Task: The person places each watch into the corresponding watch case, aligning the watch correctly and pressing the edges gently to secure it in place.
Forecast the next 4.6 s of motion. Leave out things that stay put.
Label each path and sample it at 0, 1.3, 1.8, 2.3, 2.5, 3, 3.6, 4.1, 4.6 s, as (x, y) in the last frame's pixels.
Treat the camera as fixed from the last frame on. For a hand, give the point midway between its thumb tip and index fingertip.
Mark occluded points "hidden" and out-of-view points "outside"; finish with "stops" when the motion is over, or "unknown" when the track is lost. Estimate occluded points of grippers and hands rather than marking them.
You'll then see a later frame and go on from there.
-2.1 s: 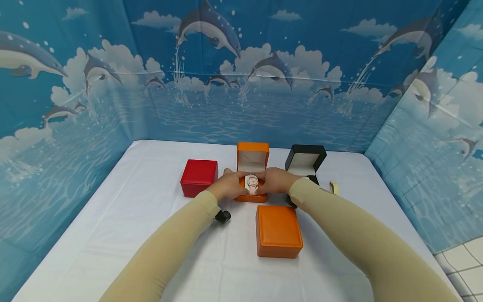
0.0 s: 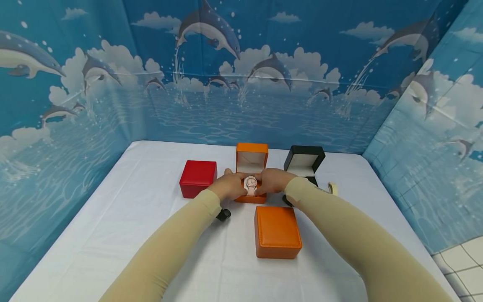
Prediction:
left hand: (256, 184) (255, 184) (253, 182) (246, 160) (244, 148) (247, 141) (249, 147) stops

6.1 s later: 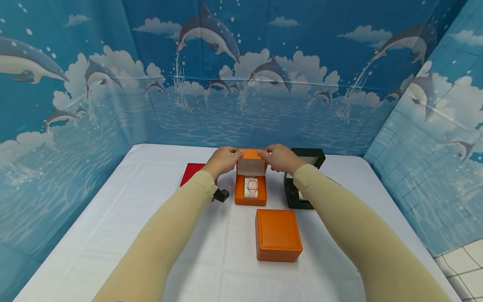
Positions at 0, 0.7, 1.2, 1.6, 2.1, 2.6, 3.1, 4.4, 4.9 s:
left hand: (249, 151) (249, 153) (249, 153) (249, 153) (249, 154) (249, 157) (249, 161) (249, 167) (250, 169)
right hand: (268, 155) (268, 155) (268, 156) (268, 157) (268, 158) (267, 162) (267, 164) (267, 167) (266, 170)

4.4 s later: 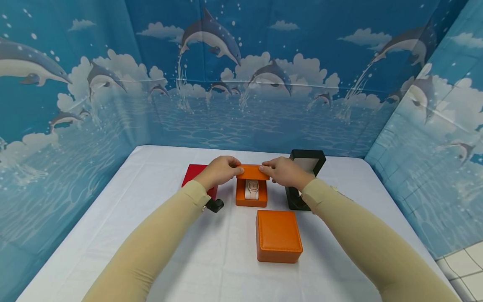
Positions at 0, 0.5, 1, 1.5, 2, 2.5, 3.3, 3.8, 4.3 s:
left hand: (250, 168) (251, 170) (251, 170) (250, 170) (250, 171) (249, 178) (251, 183) stops
right hand: (267, 169) (267, 171) (267, 171) (268, 172) (268, 172) (269, 181) (269, 185) stops

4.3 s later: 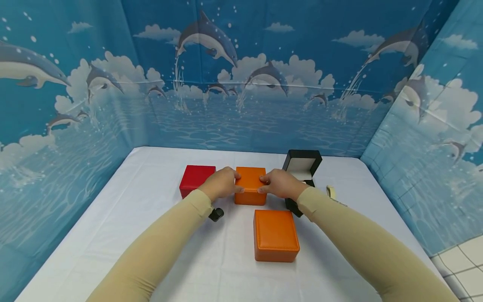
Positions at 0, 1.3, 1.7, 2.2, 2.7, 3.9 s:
pale yellow watch: (331, 194) (331, 194) (331, 194) (337, 205) (339, 204) (344, 203)
left hand: (249, 185) (263, 183) (284, 181) (302, 183) (308, 193) (305, 198)
right hand: (266, 185) (305, 173) (335, 191) (342, 206) stops

